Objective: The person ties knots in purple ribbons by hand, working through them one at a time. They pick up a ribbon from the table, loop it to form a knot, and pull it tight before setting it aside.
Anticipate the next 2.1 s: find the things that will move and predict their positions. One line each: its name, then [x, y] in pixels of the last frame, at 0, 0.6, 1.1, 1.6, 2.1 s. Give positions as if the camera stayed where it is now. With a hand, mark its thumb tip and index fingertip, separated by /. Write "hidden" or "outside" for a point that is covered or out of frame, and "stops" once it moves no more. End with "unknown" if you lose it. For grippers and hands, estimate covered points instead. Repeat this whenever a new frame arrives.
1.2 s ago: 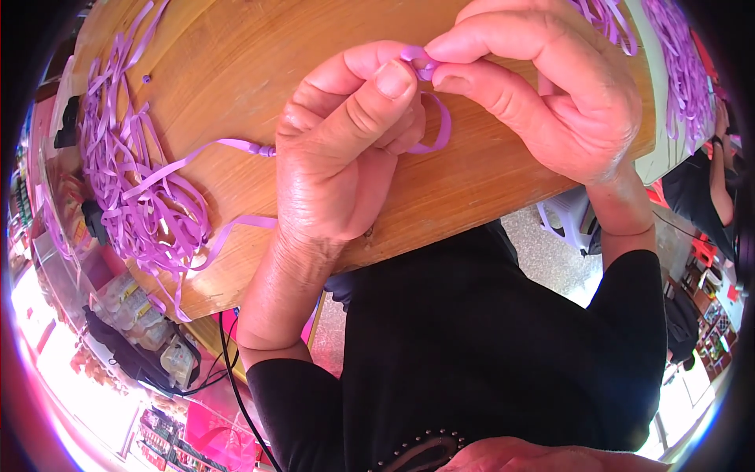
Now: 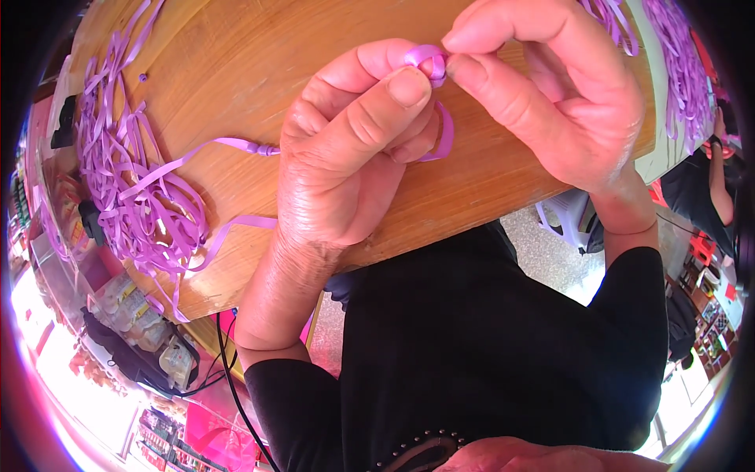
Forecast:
purple satin ribbon: [429, 61] [438, 62] [451, 69] [452, 72] [460, 70]
left hand: [403, 71]/[431, 67] [413, 73]/[442, 51] [429, 82]/[444, 49] [425, 79]/[440, 53] [434, 81]/[442, 61]
right hand: [484, 67]/[478, 34] [471, 75]/[477, 60] [490, 67]/[487, 43] [457, 59]/[449, 9] [481, 74]/[464, 3]

